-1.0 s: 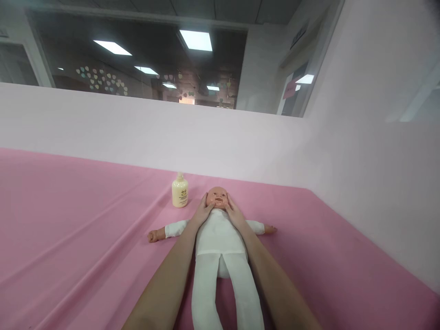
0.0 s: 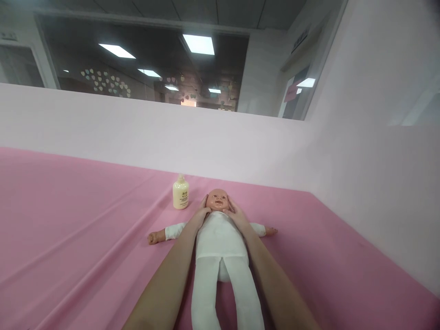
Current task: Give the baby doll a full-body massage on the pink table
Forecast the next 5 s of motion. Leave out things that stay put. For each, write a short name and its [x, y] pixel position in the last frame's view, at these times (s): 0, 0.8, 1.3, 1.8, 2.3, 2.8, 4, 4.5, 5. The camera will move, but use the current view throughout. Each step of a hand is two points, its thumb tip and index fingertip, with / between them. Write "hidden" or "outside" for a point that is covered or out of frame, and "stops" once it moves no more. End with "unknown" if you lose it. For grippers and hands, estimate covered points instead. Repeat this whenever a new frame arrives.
left hand: [212, 211]/[210, 195] [212, 211]/[209, 194] [209, 207]/[209, 195] [218, 205]/[212, 192] [216, 202]/[213, 192] [199, 196]/[206, 194] [185, 196]/[199, 188] [225, 196]/[231, 192] [235, 223]/[238, 222]
right hand: [224, 209]/[228, 196] [224, 208]/[227, 195] [229, 204]/[227, 195] [223, 209]/[227, 195] [224, 208]/[229, 195] [237, 194]/[238, 187] [182, 224]/[190, 205] unknown

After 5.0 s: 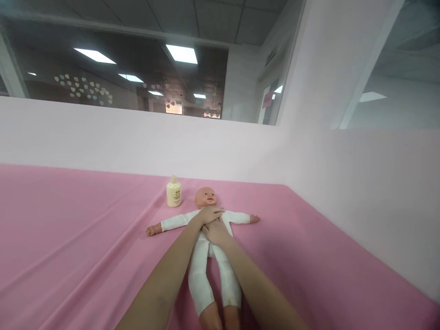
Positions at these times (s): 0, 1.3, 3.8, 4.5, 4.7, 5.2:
left hand: [222, 213]/[225, 213] [209, 221]/[210, 212] unknown
right hand: [202, 226]/[201, 218] [213, 227]/[218, 215] [214, 215]/[211, 225] [205, 225]/[202, 216] [208, 227]/[210, 212] [209, 219]/[207, 231]

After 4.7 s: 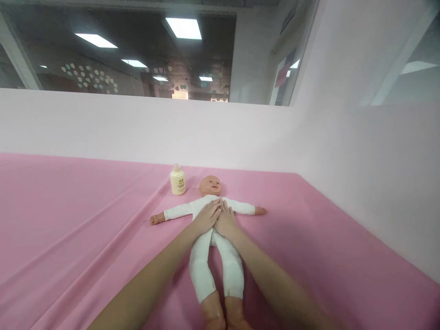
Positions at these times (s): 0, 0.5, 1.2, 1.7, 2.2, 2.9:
left hand: [222, 209]/[226, 203] [213, 207]/[215, 198] [207, 201]/[210, 209] [205, 201]/[211, 197] [207, 211]/[217, 209] [209, 208]/[212, 214]
right hand: [212, 216]/[215, 201] [212, 209]/[210, 220] [212, 212]/[211, 203] [195, 228]/[195, 218] [233, 198]/[224, 197] [214, 214]/[222, 203]

